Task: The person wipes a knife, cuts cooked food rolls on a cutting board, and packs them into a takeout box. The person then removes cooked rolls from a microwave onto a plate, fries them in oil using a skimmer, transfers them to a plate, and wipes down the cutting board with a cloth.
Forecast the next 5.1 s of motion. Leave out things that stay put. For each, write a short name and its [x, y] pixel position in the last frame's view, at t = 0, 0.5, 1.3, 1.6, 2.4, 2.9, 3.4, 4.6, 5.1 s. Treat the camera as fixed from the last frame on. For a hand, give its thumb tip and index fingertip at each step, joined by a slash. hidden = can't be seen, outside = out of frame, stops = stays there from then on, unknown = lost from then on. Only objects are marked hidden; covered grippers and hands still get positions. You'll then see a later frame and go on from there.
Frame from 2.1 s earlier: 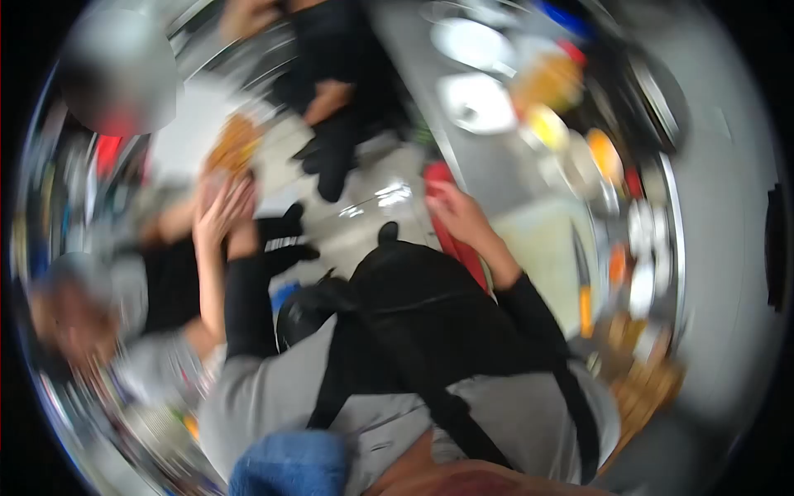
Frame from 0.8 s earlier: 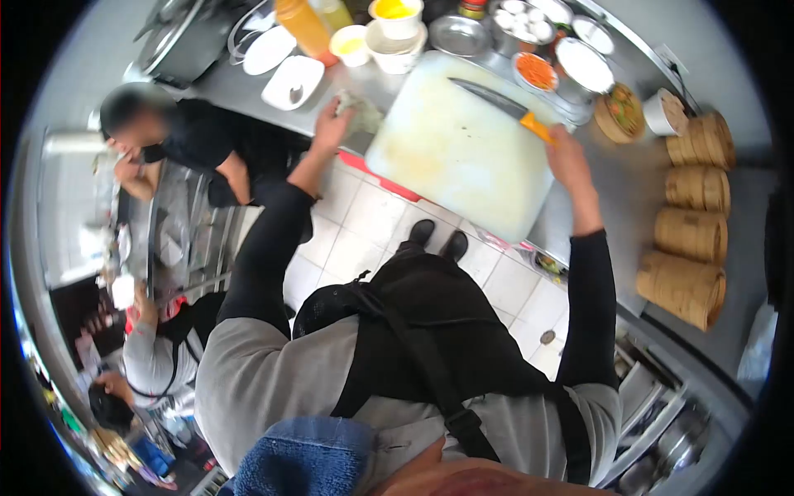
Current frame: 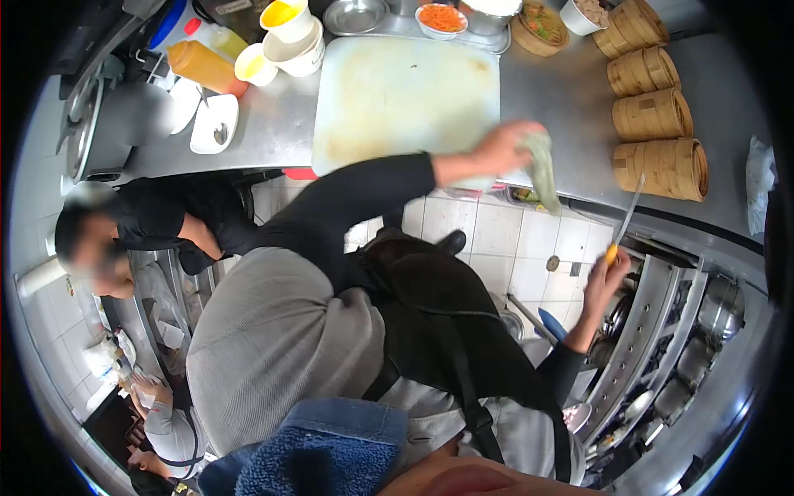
yellow-handled knife: [624, 227] [623, 289] [611, 299] [613, 299] [641, 283] [580, 239] [437, 107] hidden [98, 137]
pale green cloth: [541, 167] [572, 181] [614, 249] [619, 294] [648, 261] [435, 202] [285, 115] [247, 112] [247, 112]
left hand: [520, 151]/[535, 131] [538, 193]/[553, 183] [617, 240]/[617, 244] [620, 291]/[614, 297] [657, 232]/[660, 248] [443, 188]/[431, 174] [267, 101]/[251, 91] [78, 73]/[70, 77] [59, 134]/[49, 139]
right hand: [602, 259]/[612, 250] [606, 313]/[614, 307] [595, 304]/[596, 312] [602, 299]/[604, 300] [641, 305]/[623, 306] [584, 264]/[575, 261] [449, 149]/[457, 125] unknown

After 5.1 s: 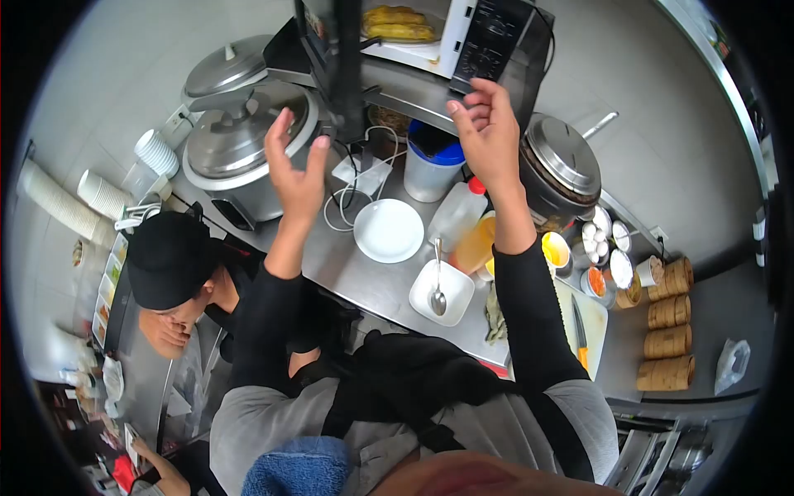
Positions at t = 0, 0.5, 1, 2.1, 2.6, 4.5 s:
black microwave door: [329, 62] [228, 129] stops
round white plate: [388, 231] [388, 231] [385, 234] [349, 153] [355, 221] [402, 203]
yellow food roll: [399, 32] [395, 32] [393, 32] [367, 67] [352, 227] [405, 209]
yellow food roll: [397, 19] [397, 19] [397, 19] hidden hidden [433, 90]
left hand: [321, 138]/[288, 111] [336, 250]/[332, 245] [368, 251]/[362, 253] [323, 176]/[317, 159] [330, 244]/[324, 224] [415, 120]/[421, 104]
right hand: [449, 106]/[474, 85] [381, 32]/[384, 19] [406, 29]/[403, 23] [370, 67]/[369, 68] [408, 203]/[414, 179] [435, 230]/[422, 217]

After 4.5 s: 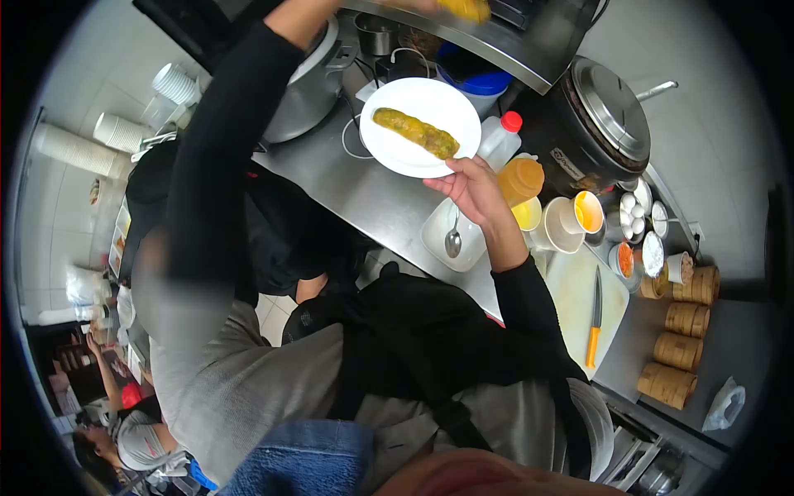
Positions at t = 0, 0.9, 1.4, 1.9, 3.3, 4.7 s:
black microwave door: [192, 27] [192, 27] [192, 27] [210, 52] outside hidden
round white plate: [419, 128] [446, 145] [467, 186] [487, 229] [563, 307] [547, 323]
yellow food roll: [416, 133] [437, 153] [460, 196] [481, 241] [555, 308] [536, 332]
yellow food roll: [462, 7] [456, 133] [474, 173] [491, 217] [574, 305] [542, 313]
yellow food roll: hidden outside [464, 18] [504, 196] [591, 300] [559, 301]
left hand: [431, 33]/[442, 17] outside unknown
right hand: [451, 161]/[439, 146] [467, 200]/[461, 173] unknown

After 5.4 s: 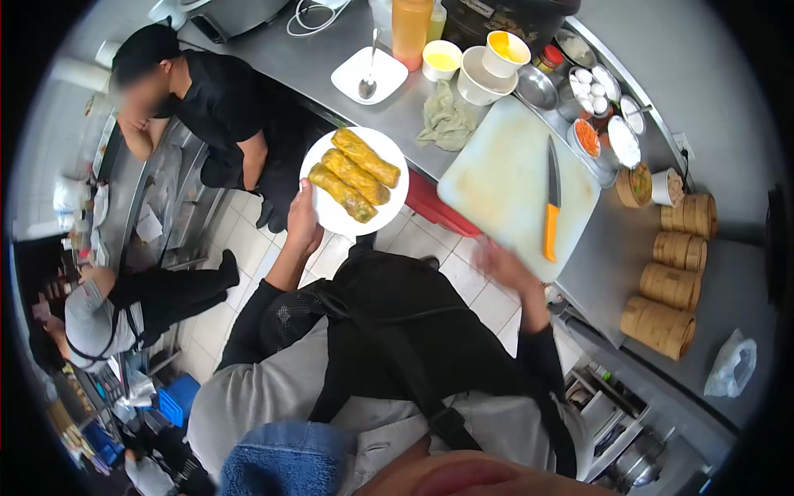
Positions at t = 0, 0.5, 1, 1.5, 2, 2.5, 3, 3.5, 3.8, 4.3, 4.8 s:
pale green cloth: [447, 120] [460, 107] [489, 236] [612, 326] [624, 304] [630, 355] hidden hidden hidden hidden hidden
round white plate: [354, 181] [313, 174] [313, 161] [437, 174] [587, 256] [605, 392] [604, 445] [588, 474] [572, 494] outside outside
yellow food roll: [341, 192] [300, 186] [300, 172] [417, 185] [576, 252] [606, 385] [606, 441] [592, 471] [576, 490] outside outside
yellow food roll: [355, 176] [313, 171] [313, 158] [438, 169] [590, 255] [606, 391] [604, 446] [588, 475] [572, 494] outside outside
yellow food roll: [366, 157] [322, 153] [326, 142] [459, 150] [605, 255] [609, 398] [604, 451] [584, 480] outside outside outside
left hand: [303, 179]/[324, 177] [270, 170]/[290, 168] [274, 156]/[293, 152] [405, 167]/[417, 155] [600, 229]/[593, 227] [630, 379]/[620, 377] [622, 440]/[615, 436] [604, 474]/[598, 469] [586, 492]/[580, 490] outside outside
right hand: [477, 268]/[480, 262] [446, 120]/[460, 117] [500, 249]/[509, 233] [602, 331]/[608, 332] [606, 306]/[620, 303] [542, 433]/[541, 432] [531, 482]/[527, 485] [512, 491]/[505, 493] outside outside outside

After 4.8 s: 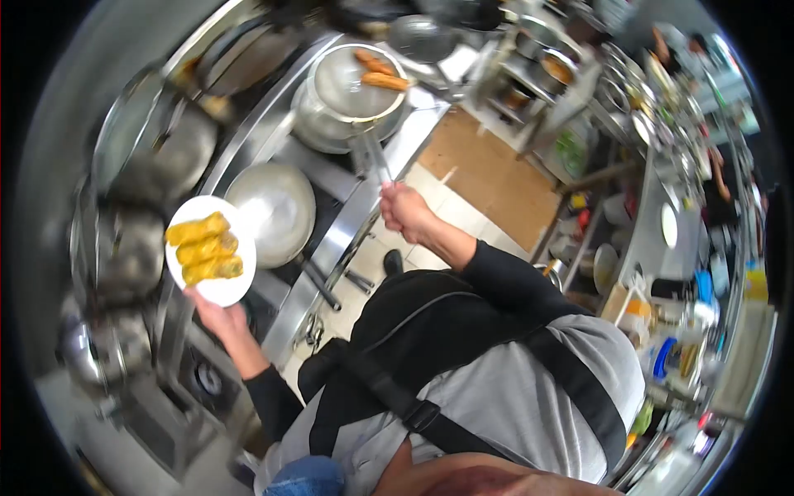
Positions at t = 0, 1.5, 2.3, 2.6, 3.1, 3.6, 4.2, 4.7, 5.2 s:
round white plate: [210, 250] [557, 13] [543, 11] [437, 34] [369, 28] [517, 223] [652, 398] [645, 250] [670, 223]
yellow food roll: [212, 269] [445, 18] [427, 35] [361, 65] [339, 29] [273, 43] hidden hidden hidden
yellow food roll: [206, 249] [443, 3] [431, 21] [368, 54] [346, 21] [278, 36] hidden hidden hidden
yellow food roll: [197, 229] outside [433, 5] [374, 44] [351, 11] [282, 29] hidden hidden hidden
long-handled mesh skimmer: [357, 83] [694, 119] outside [378, 58] [317, 47] [258, 53] hidden hidden hidden
browned fried food pieces: [380, 72] [687, 131] hidden hidden hidden hidden hidden hidden hidden
left hand: [185, 290]/[194, 269] [449, 9]/[436, 15] [411, 22]/[403, 29] [322, 49]/[320, 68] [219, 155]/[227, 155] [408, 383]/[384, 367] [547, 415]/[527, 408] [657, 227]/[651, 233] [662, 215]/[660, 208]
right hand: [385, 179]/[384, 194] [686, 119]/[685, 119] [602, 73]/[593, 75] [527, 89]/[524, 97] [465, 50]/[463, 59] [314, 38]/[313, 39] [351, 227]/[315, 216] [493, 351]/[486, 358] [503, 316]/[493, 314]

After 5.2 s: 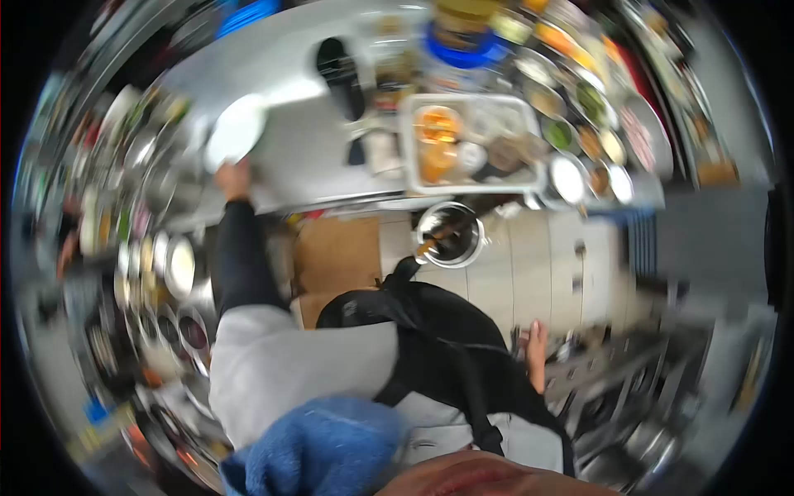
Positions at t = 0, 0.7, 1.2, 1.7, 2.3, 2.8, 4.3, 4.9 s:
pale green cloth: hidden hidden hidden hidden [713, 162] [713, 162] [685, 100] [685, 80]
round white plate: [236, 133] hidden hidden [480, 222] hidden hidden hidden hidden
left hand: [240, 156]/[232, 162] [429, 190]/[424, 190] [511, 264]/[510, 257] [599, 280]/[604, 263] [663, 247]/[666, 239] [682, 234]/[681, 225] [669, 91]/[664, 90] [661, 64]/[657, 68]
right hand: [535, 322]/[531, 319] [517, 340]/[522, 341] [568, 445]/[565, 443] [620, 378]/[619, 379] [600, 344]/[592, 347] [617, 325]/[617, 329] [674, 111]/[673, 107] [673, 91]/[674, 90]

